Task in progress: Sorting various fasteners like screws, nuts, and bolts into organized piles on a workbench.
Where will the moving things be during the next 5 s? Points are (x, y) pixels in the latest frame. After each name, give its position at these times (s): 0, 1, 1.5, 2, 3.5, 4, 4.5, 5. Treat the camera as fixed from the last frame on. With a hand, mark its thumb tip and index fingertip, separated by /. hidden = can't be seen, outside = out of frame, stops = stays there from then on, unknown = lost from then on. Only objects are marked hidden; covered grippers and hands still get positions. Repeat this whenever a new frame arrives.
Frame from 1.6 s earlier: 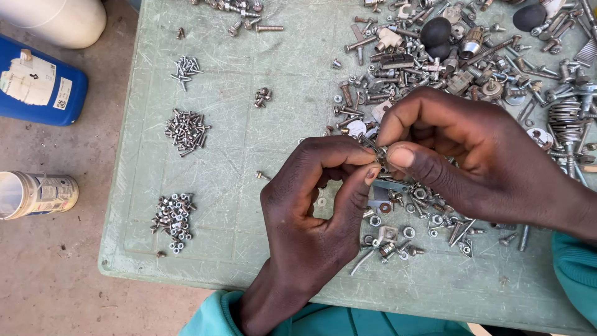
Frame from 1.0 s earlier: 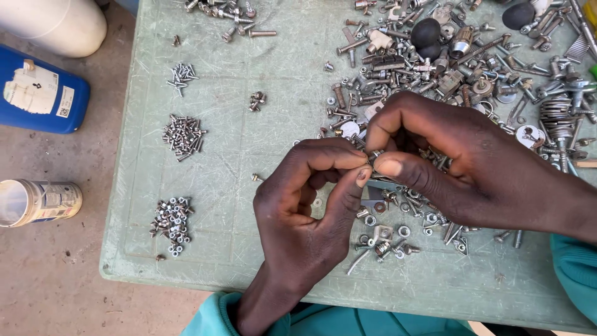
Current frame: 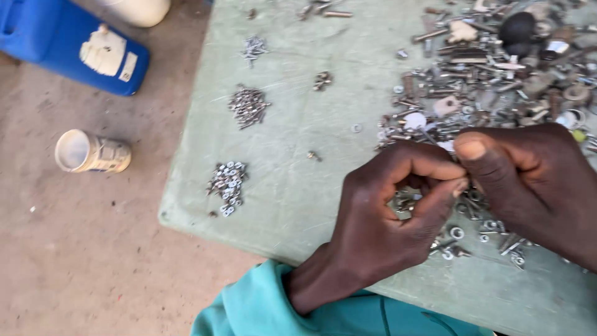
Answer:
short silver screw with washer: hidden (328, 155) (318, 142) stops
small brass-headed screw: (313, 156) hidden hidden (307, 170) hidden hidden hidden (314, 136)
left hand: (455, 182)/(454, 181) (314, 169)/(319, 147) (306, 157)/(299, 114) (307, 178)/(340, 144) (337, 165)/(351, 153) (257, 141)/(264, 112) (291, 129)/(299, 123) (334, 147)/(334, 125)
right hand: (462, 144)/(499, 193) (349, 149)/(342, 140) unknown

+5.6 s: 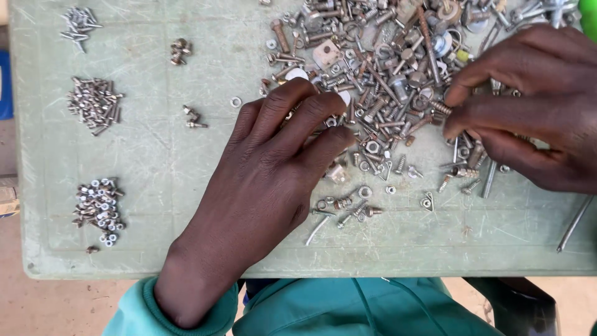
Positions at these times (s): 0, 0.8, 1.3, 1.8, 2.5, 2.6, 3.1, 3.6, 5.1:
left hand: (294, 168)/(349, 133) (276, 107)/(306, 90) (326, 151)/(335, 135) (248, 112)/(276, 98) (286, 119)/(297, 96) (284, 120)/(297, 101) (304, 135)/(310, 109) (282, 121)/(357, 87) (113, 23)/outside
right hand: (466, 119)/(446, 130) (370, 152)/(371, 137) (349, 152)/(366, 148) (419, 87)/(394, 111) (353, 164)/(342, 156) (367, 163)/(356, 156) (367, 173)/(356, 160) (383, 178)/(365, 143) (454, 34)/(433, 6)

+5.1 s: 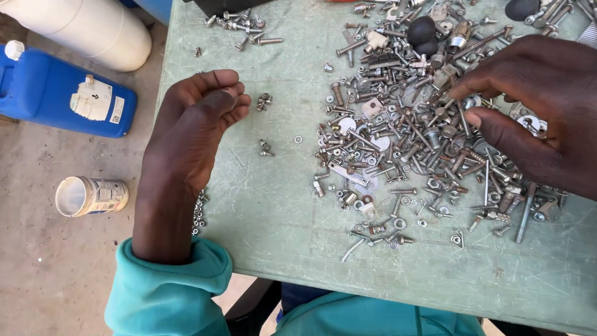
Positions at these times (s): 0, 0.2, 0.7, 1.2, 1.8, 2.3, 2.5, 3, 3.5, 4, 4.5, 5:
stubby silver screw: hidden (214, 97) (249, 99) (245, 100) stops
small thin silver screw: hidden hidden hidden (381, 175) (381, 184) (253, 159) (250, 164) (243, 177) stops
left hand: (233, 96)/(239, 80) (236, 84)/(235, 73) (264, 92)/(265, 73) (240, 86)/(252, 67) (372, 194)/(370, 171) (245, 166)/(254, 154) (247, 167)/(255, 154) (315, 184)/(343, 150) (296, 173)/(319, 175) (297, 181)/(318, 153) (304, 189)/(321, 146) (293, 176)/(305, 142)
right hand: (469, 112)/(453, 91) (470, 116)/(454, 106) (449, 123)/(438, 114) (381, 157)/(378, 155) (390, 185)/(379, 164) (414, 132)/(412, 115) (392, 156)/(386, 143) (443, 173)/(428, 187) (426, 174)/(409, 180) (402, 151)/(373, 151) (379, 140)/(356, 126) (371, 153)/(367, 142)

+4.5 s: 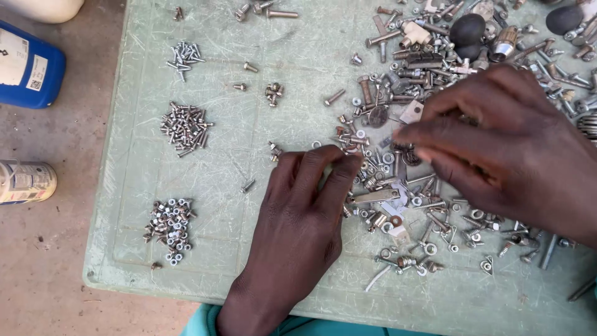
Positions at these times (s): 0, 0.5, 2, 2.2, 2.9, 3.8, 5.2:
slim silver bolt: hidden hidden (440, 144) (434, 147) (413, 188) hidden hidden
round-head silver screw: hidden hidden hidden (375, 145) (402, 205) (285, 225) (248, 247)
left hand: (328, 204)/(356, 155) (319, 190)/(343, 151) (322, 165)/(343, 140) (371, 157)/(366, 155) (408, 222)/(396, 212) (297, 231)/(280, 228) (259, 255)/(256, 253)
right hand: (422, 151)/(399, 132) (411, 165)/(407, 152) (452, 142)/(429, 136) (451, 154)/(432, 137) (426, 224)/(404, 210) (347, 109)/(331, 84) (338, 229)/(315, 195)

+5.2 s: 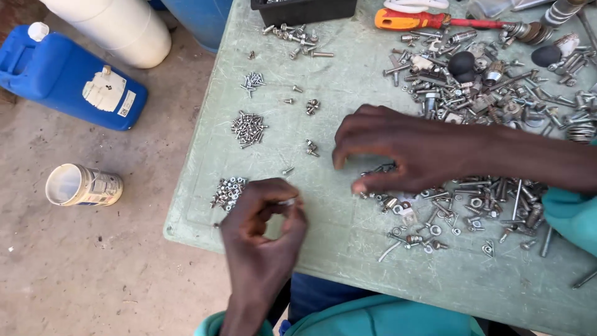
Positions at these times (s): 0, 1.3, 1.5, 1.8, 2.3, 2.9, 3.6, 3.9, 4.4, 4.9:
round-head silver screw: (289, 201) (320, 121) (313, 121) (312, 117) (312, 117) (312, 117) (307, 114) (305, 113) hidden hidden
cylindrical metal standoff: hidden (340, 163) (340, 163) (340, 163) (306, 159) (453, 86) hidden hidden hidden hidden
left hand: (297, 207)/(296, 198) (307, 117)/(311, 81) (314, 114)/(320, 100) (299, 112)/(300, 83) (272, 115)/(285, 85) (299, 122)/(298, 79) (291, 110)/(302, 95) (286, 103)/(294, 84) (281, 110)/(296, 79) (290, 104)/(292, 65)
right hand: (355, 193)/(340, 173) (428, 197)/(437, 197) (424, 196)/(426, 195) (423, 198)/(421, 198) (326, 162)/(327, 157) (467, 98)/(462, 83) (324, 121)/(299, 118) (325, 120)/(315, 123) (315, 121)/(304, 113) (340, 139)/(341, 134)

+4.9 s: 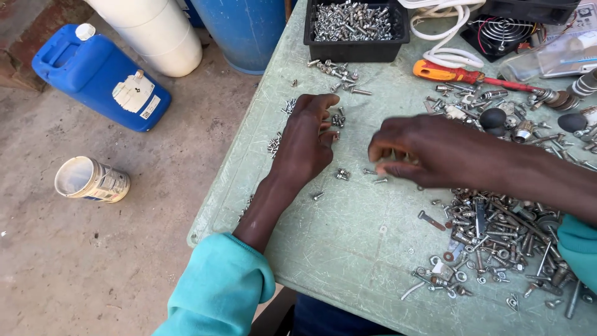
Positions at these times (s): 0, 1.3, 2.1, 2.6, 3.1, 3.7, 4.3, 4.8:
small pointed screw: (381, 180) (381, 180) (381, 180) (381, 180) (381, 180) (367, 203) (352, 230) (350, 232)
left hand: (329, 135)/(338, 100) (295, 196)/(294, 171) (328, 203)/(343, 169) (338, 203)/(341, 166) (345, 177)/(367, 164) (357, 207)/(377, 200) (336, 224)/(352, 221) (420, 296)/(425, 278)
right hand: (379, 175)/(379, 170) (497, 216)/(475, 203) (508, 226)/(541, 248) unknown

